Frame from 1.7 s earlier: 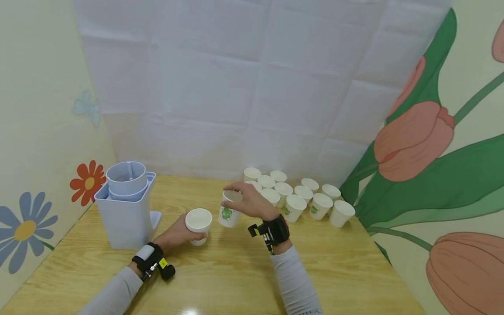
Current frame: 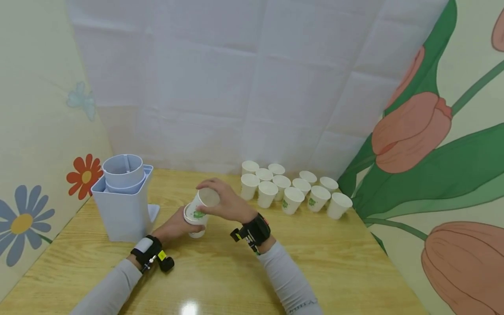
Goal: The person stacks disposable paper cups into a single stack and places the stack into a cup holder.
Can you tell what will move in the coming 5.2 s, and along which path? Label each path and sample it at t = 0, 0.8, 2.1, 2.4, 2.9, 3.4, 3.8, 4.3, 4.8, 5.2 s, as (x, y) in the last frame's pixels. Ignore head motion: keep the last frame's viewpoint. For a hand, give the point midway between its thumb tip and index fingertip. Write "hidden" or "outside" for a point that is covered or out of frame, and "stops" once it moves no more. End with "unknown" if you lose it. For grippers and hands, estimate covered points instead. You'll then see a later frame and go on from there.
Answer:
white paper cup with green logo: (202, 204) (200, 207) (196, 212) (196, 211) (196, 212) (196, 212) hidden hidden hidden hidden
right hand: (206, 200) (201, 203) (198, 199) (199, 199) (199, 201) (198, 203) (209, 192) (232, 182) (246, 178) (250, 176)

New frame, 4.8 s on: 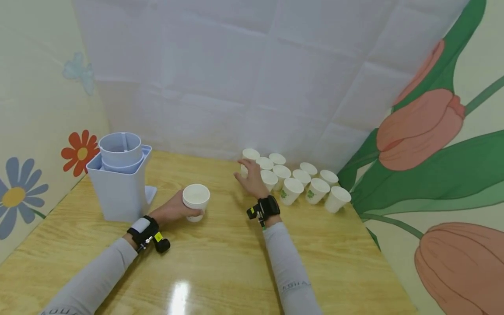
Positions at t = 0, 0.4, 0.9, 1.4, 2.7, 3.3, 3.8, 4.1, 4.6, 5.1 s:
white paper cup with green logo: (246, 172) (245, 171) (245, 174) (241, 182) (234, 195) (229, 178) (213, 179) (208, 184) (201, 189) (200, 190)
right hand: (246, 167) (250, 166) (254, 170) (249, 176) (239, 177) (240, 164) (229, 166) (219, 172) (207, 179) (204, 181)

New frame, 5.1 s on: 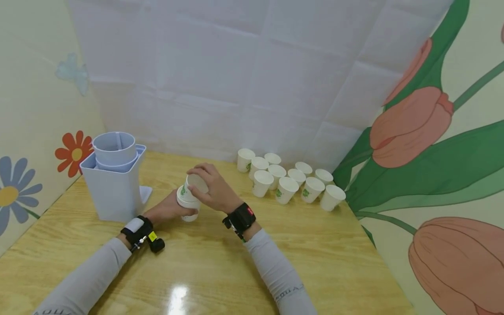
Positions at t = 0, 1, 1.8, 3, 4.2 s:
right hand: (198, 180) (192, 186) (189, 195) (190, 195) (247, 150)

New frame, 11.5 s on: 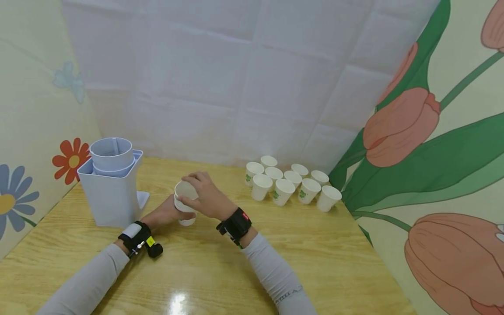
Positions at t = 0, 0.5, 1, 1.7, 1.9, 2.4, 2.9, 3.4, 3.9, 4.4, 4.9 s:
white paper cup with green logo: (261, 186) (261, 186) (261, 186) (261, 186) (261, 186) (259, 192) (258, 191) (260, 193) (260, 196) (254, 198) (244, 198)
right hand: (189, 189) (189, 193) (202, 194) (257, 175) (260, 178) (259, 182) (260, 184) (262, 183) (264, 181) (256, 186) (247, 182)

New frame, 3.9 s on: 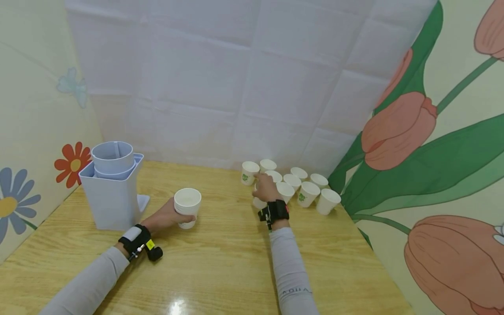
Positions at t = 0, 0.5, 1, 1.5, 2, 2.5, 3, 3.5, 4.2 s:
white paper cup with green logo: (259, 198) (253, 200) (243, 200) (224, 188) (196, 184) (186, 195) (184, 201) (183, 206) (185, 205)
right hand: (263, 184) (255, 189) (247, 185) (239, 173) (214, 175) (196, 183) (185, 189) (187, 198) (191, 195)

